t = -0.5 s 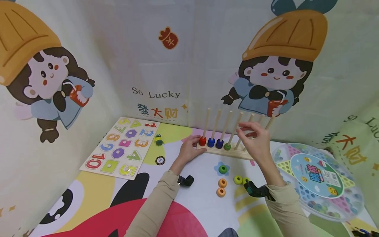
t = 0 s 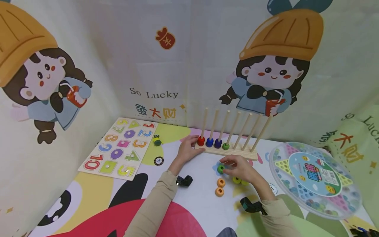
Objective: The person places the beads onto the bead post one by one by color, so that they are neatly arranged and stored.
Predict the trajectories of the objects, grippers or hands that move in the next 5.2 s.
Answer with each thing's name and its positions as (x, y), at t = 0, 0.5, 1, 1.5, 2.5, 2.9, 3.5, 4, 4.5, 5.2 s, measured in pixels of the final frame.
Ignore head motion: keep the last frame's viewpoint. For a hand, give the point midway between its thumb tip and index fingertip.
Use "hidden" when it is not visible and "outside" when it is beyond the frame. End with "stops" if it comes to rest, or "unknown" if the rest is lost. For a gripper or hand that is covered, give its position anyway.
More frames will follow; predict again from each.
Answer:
green wooden bead: (221, 169) (222, 166) (229, 151) (233, 145) (242, 112) (240, 112) (227, 143) stops
yellow wooden bead: (245, 181) (245, 181) (245, 181) (245, 181) (245, 181) (245, 181) (245, 181) (245, 181) (245, 180) (247, 169)
right hand: (223, 167) (221, 167) (229, 152) (235, 147) (244, 112) (242, 111) (256, 127) (247, 161) (243, 181) (246, 171)

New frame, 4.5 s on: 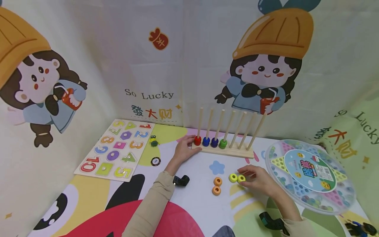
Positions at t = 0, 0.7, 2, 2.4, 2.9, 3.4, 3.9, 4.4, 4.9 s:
yellow wooden bead: (241, 178) (243, 167) (250, 112) (243, 117) (231, 147) stops
yellow wooden bead: (233, 178) (233, 178) (233, 178) (233, 178) (233, 178) (233, 178) (233, 177) (239, 155) (245, 131)
right hand: (239, 180) (242, 169) (250, 112) (247, 111) (241, 143) (232, 175) (233, 180) (239, 157) (247, 130)

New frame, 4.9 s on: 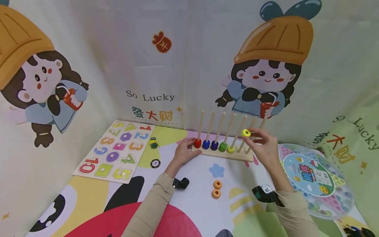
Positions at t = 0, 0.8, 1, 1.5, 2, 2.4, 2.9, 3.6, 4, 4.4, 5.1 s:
yellow wooden bead: (246, 134) (248, 114) (243, 118) (232, 146) stops
orange wooden bead: (217, 184) (217, 184) (217, 184) (217, 184) (217, 184) (217, 184) (218, 184) (218, 183) (220, 178) (224, 175) (228, 172)
right hand: (247, 133) (248, 114) (247, 114) (242, 131) (225, 166) (221, 179) (219, 185) (218, 184) (221, 179) (224, 177) (229, 174)

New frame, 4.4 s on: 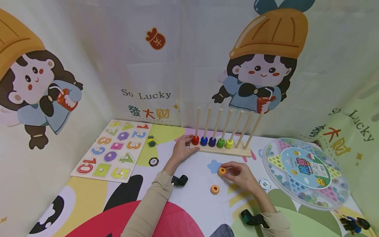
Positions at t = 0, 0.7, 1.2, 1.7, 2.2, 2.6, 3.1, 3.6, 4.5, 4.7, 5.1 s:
orange wooden bead: (222, 171) (226, 168) (229, 164) (234, 159) (237, 154) (239, 149) (246, 140) (250, 133) (259, 114) (258, 112) (256, 111)
right hand: (222, 173) (227, 170) (230, 167) (235, 161) (238, 156) (241, 151) (248, 141) (252, 134) (262, 115) (261, 111) (258, 111)

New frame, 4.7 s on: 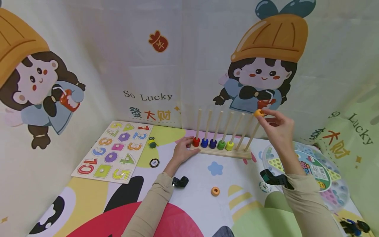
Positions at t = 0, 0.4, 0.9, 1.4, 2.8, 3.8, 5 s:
orange wooden bead: (259, 114) (256, 113) (255, 113) (255, 113) hidden (237, 148) (237, 148)
right hand: (262, 113) (259, 113) (258, 112) (256, 112) (227, 155) (208, 189) (215, 190)

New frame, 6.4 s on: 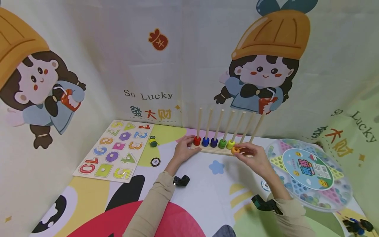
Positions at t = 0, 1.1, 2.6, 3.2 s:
orange wooden bead: (235, 150) (246, 129) (252, 117) (254, 113)
right hand: (235, 152) (246, 129) (253, 116) (255, 113)

